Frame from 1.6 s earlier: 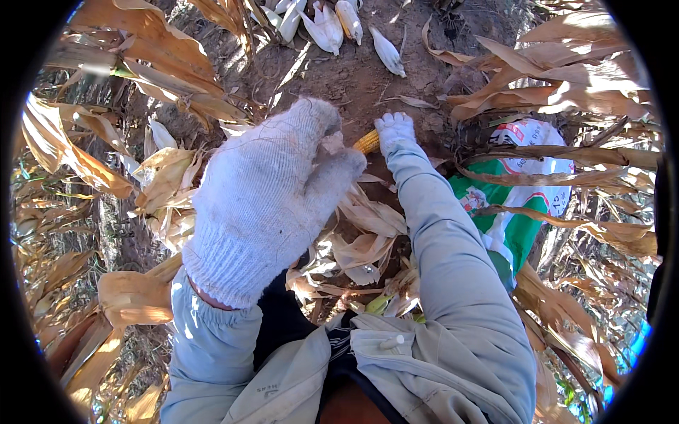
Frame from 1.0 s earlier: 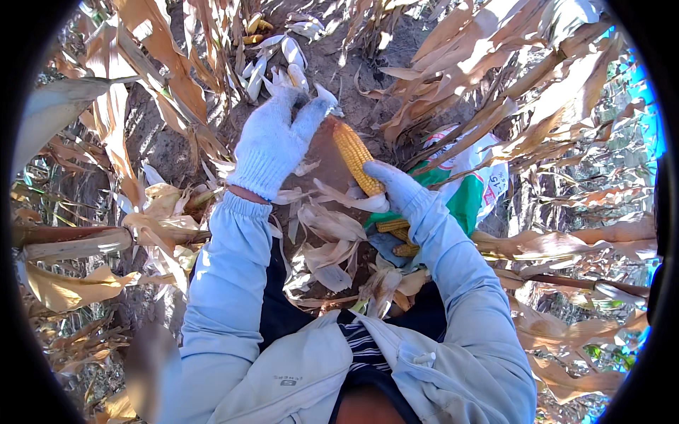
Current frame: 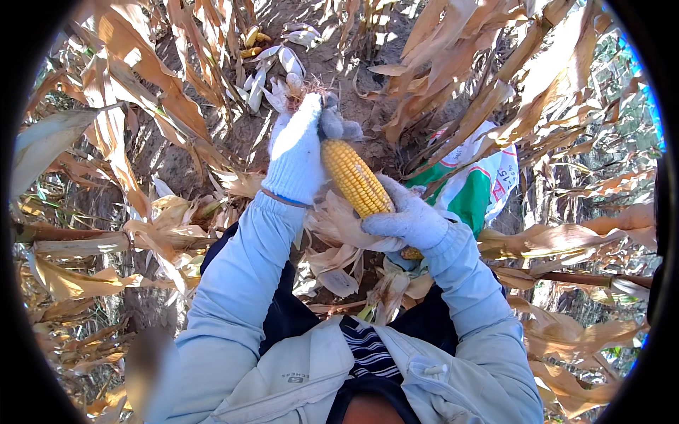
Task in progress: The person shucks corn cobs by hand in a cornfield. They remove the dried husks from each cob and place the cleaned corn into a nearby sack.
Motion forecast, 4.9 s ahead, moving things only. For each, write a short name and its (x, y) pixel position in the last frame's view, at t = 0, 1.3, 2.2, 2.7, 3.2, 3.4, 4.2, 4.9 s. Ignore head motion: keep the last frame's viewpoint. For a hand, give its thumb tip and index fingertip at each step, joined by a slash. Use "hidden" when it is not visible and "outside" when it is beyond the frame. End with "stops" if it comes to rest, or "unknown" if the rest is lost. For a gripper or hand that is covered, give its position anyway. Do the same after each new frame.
large yellow corn cob: (355, 179) (355, 136) (321, 136) (367, 152) (354, 164) (359, 171) (430, 234) hidden
left hand: (318, 96)/(336, 103) (332, 92)/(344, 95) (281, 85)/(307, 84) (349, 110)/(353, 105) (322, 98)/(342, 110) (325, 96)/(344, 107) (264, 75)/(284, 80) (209, 72)/(234, 76)
right hand: (369, 223)/(359, 178) (361, 181)/(386, 130) (354, 219)/(350, 188) (360, 188)/(376, 160) (349, 210)/(362, 176) (359, 215)/(358, 187) (425, 233)/(423, 239) (428, 204)/(429, 206)

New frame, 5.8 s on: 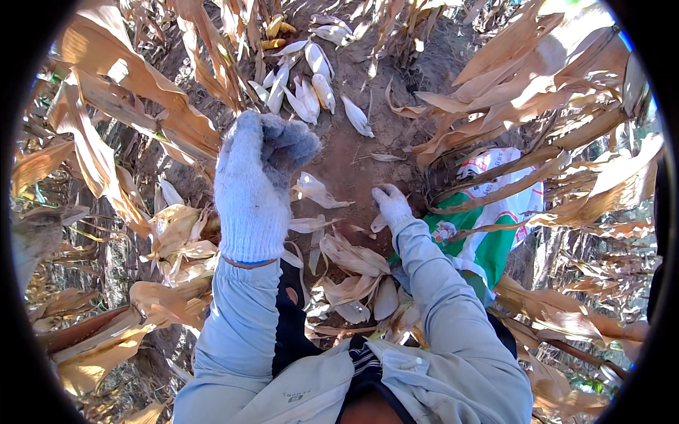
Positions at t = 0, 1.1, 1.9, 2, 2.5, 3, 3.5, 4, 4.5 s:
small corn ear with a dark end: (356, 117) (357, 119) (421, 249) (424, 261) (434, 257) (428, 265) (433, 270) (489, 233) (446, 243)
left hand: (243, 121)/(274, 127) (288, 113)/(309, 122) (427, 235)/(424, 226) (435, 258)/(431, 248) (440, 254)/(436, 244) (438, 251)/(437, 242) (448, 252)/(446, 247) (417, 320)/(414, 300) (438, 248)/(432, 232)
right hand: (375, 190)/(376, 189) (358, 141)/(355, 137) (438, 278)/(449, 231) (432, 279)/(441, 238) (447, 261)/(453, 234) (443, 257)/(446, 242) (452, 252)/(452, 240) (517, 214)/(518, 203) (458, 240)/(457, 223)

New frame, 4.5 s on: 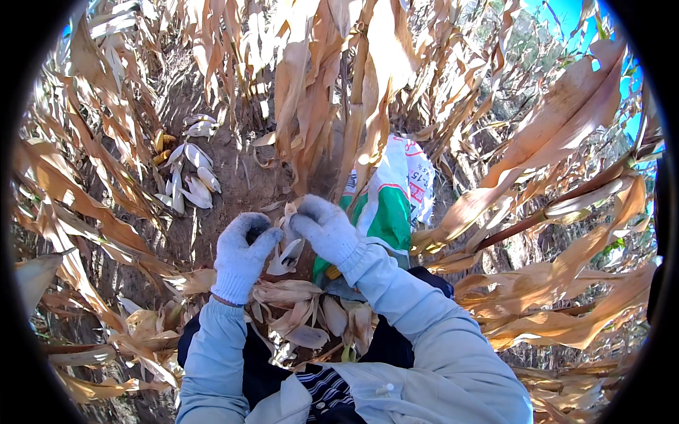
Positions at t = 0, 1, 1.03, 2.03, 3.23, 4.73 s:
small corn ear with a dark end: (291, 228) (312, 198) (313, 194) (295, 229) (297, 200) (299, 204)
left hand: (275, 231)/(269, 225) (313, 257)/(309, 250) (304, 247)/(300, 241) (293, 228)/(287, 221) (254, 219)/(248, 208) (304, 233)/(272, 202)
right hand: (297, 220)/(294, 211) (329, 179)/(326, 174) (331, 178)/(328, 173) (300, 226)/(299, 219) (318, 182)/(316, 174) (316, 190)/(300, 191)

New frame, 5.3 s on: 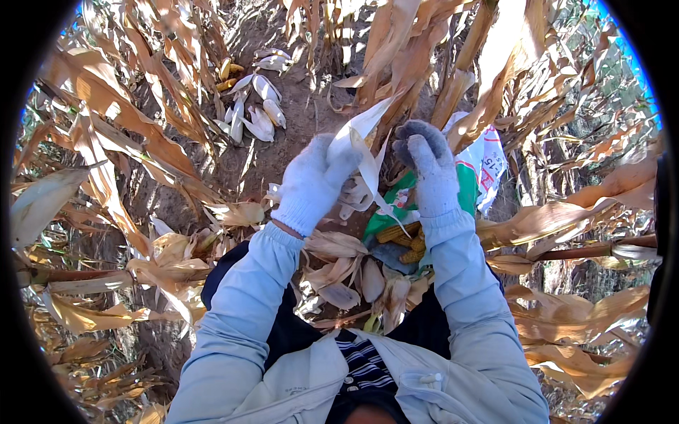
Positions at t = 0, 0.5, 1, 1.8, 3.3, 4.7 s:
small corn ear with a dark end: (353, 143) (372, 158) (357, 177) (379, 158) (370, 194) (377, 160)
left hand: (358, 154)/(338, 142) (321, 127)/(306, 123) (354, 150)/(338, 150) (303, 130)/(263, 93) (355, 216)/(349, 176) (335, 149)/(317, 139)
right hand: (411, 141)/(409, 126) (361, 175)/(375, 147) (347, 190)/(358, 158) (373, 175)/(379, 141) (370, 211)/(371, 184) (391, 144)/(369, 146)

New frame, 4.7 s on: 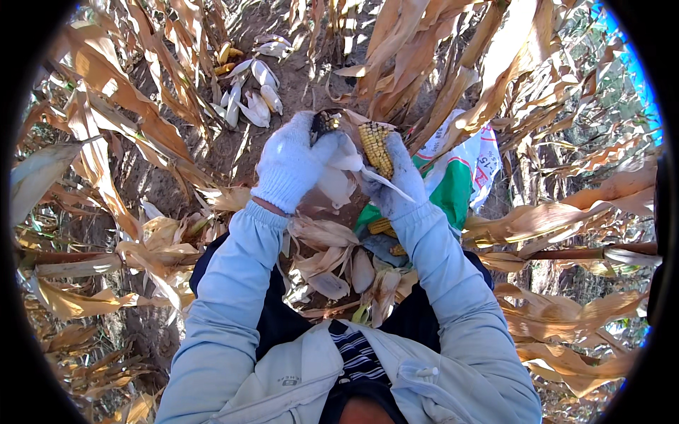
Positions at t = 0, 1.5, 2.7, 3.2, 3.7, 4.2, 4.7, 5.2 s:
small corn ear with a dark end: (376, 149) (357, 168) (359, 166) (368, 173) stops
left hand: (335, 136)/(317, 124) (348, 147)/(346, 142) (347, 141)/(347, 143) (355, 142)/(353, 140) (345, 136)/(352, 142) (345, 141)/(354, 142) (359, 148)/(347, 144) (347, 143)/(352, 138)
right hand: (392, 134)/(369, 135) (350, 185)/(351, 147) (376, 141)/(349, 153) (384, 146)/(351, 160) (386, 148)/(347, 171) (384, 150)/(346, 176) (357, 175)/(355, 152) (377, 159)/(349, 159)

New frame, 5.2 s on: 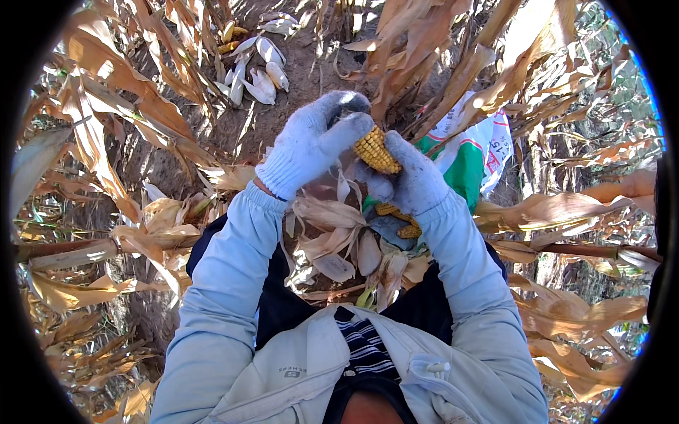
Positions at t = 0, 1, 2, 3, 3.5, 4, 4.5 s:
small corn ear with a dark end: (375, 149) (372, 153) (380, 153) (378, 131) (379, 131) (377, 131) (372, 138)
left hand: (358, 116)/(362, 112) (359, 120)/(363, 120) (369, 126)/(367, 122) (371, 137)/(360, 107) (352, 109)/(354, 110) (357, 117)/(352, 111) (356, 121)/(357, 112)
right hand: (390, 135)/(359, 135) (384, 135)/(359, 149) (392, 130)/(363, 145) (370, 156)/(384, 111) (380, 151)/(390, 110) (373, 154)/(386, 115) (370, 157)/(381, 119)

